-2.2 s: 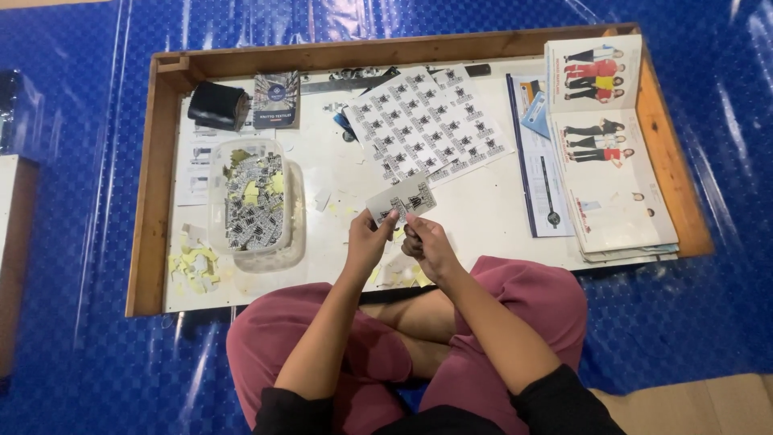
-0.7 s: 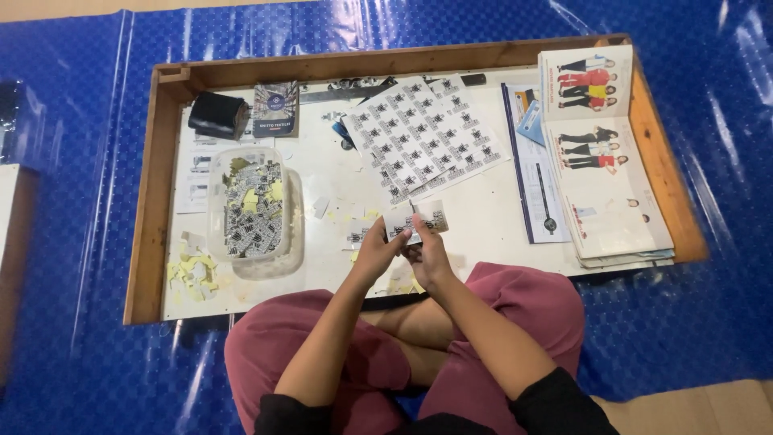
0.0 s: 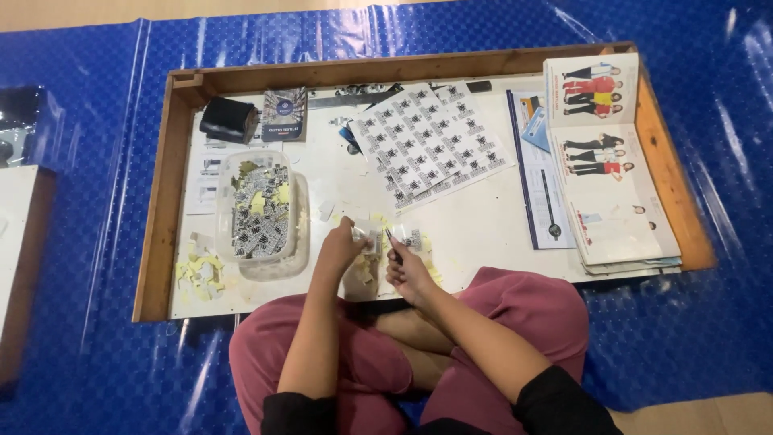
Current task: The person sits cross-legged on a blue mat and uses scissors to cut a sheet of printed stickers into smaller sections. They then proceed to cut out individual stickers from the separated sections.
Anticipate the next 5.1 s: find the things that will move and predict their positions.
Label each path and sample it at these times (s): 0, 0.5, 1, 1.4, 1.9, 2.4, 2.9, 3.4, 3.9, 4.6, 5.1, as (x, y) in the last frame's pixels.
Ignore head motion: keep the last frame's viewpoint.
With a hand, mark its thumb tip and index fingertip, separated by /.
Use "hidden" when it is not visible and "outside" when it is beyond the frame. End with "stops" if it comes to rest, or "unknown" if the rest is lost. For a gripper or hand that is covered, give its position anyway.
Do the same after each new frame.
black thread-snip scissors: (394, 247) (468, 210) (553, 208) (534, 202) (514, 211) (506, 213) (422, 233) (493, 209) (487, 212) (439, 226) (423, 231)
grey printed sticker piece: (409, 243) (401, 258) (410, 255) (374, 248) (373, 251) (375, 249) (394, 242) (459, 209) (457, 213) (409, 237) (390, 230)
left hand: (364, 243)/(348, 226) (366, 234)/(353, 223) (412, 269)/(392, 254) (359, 241)/(355, 233) (354, 245)/(343, 238) (364, 244)/(358, 235) (389, 248)/(381, 253) (425, 316)/(419, 295) (389, 266)/(391, 261) (401, 252)/(397, 251) (398, 238)/(395, 248)
right hand: (395, 238)/(395, 259) (472, 202)/(469, 219) (564, 197)/(554, 207) (542, 193)/(531, 205) (523, 197)/(511, 209) (514, 201)/(502, 214) (410, 236)/(410, 238) (479, 207)/(485, 220) (477, 213)/(486, 230) (427, 232)/(429, 235) (424, 232)/(415, 247)

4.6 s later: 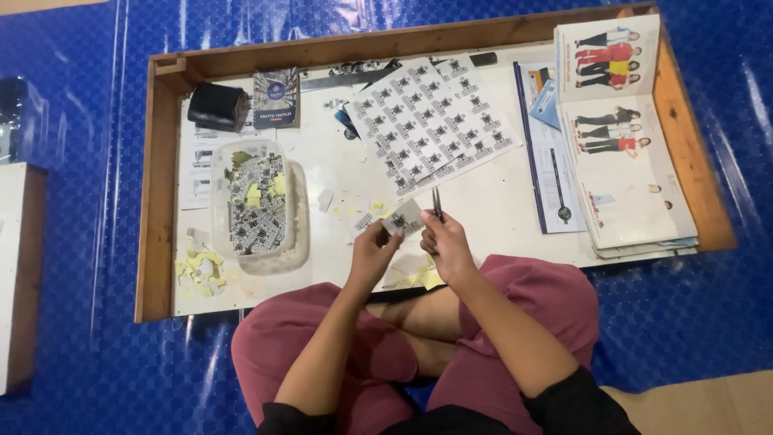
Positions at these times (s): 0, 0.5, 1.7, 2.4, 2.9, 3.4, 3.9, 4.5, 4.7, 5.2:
black thread-snip scissors: (437, 208) (420, 214) (404, 230) (401, 232) (398, 231) (400, 231) (403, 229) (398, 236) (398, 237) (404, 228)
grey printed sticker piece: (405, 220) (383, 215) (383, 219) (382, 224) (380, 224) (383, 225) stops
left hand: (398, 235)/(394, 233) (392, 223)/(390, 233) (393, 227)/(392, 233) (392, 232)/(389, 241) (391, 234)/(386, 243) (393, 233)/(389, 243) (396, 233)/(393, 242) (391, 242)/(385, 247) (392, 240)/(387, 248) (397, 236)/(396, 248)
right hand: (424, 214)/(426, 217) (420, 215)/(411, 230) (411, 224)/(412, 248) (407, 226)/(414, 249) (403, 229)/(413, 250) (405, 227)/(413, 249) (409, 227)/(414, 249) (402, 233)/(425, 249) (403, 232)/(426, 248) (410, 227)/(414, 250)

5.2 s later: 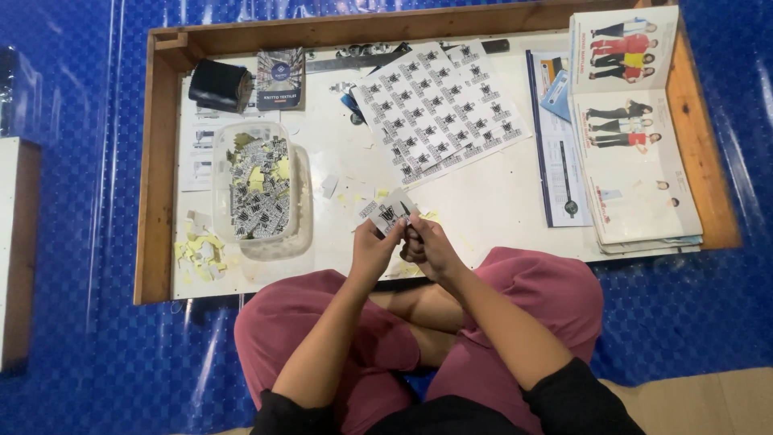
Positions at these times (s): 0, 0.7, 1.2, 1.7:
left hand: (402, 223)/(399, 235) (402, 226)/(400, 228) (394, 223)/(390, 222) (392, 224)/(389, 224)

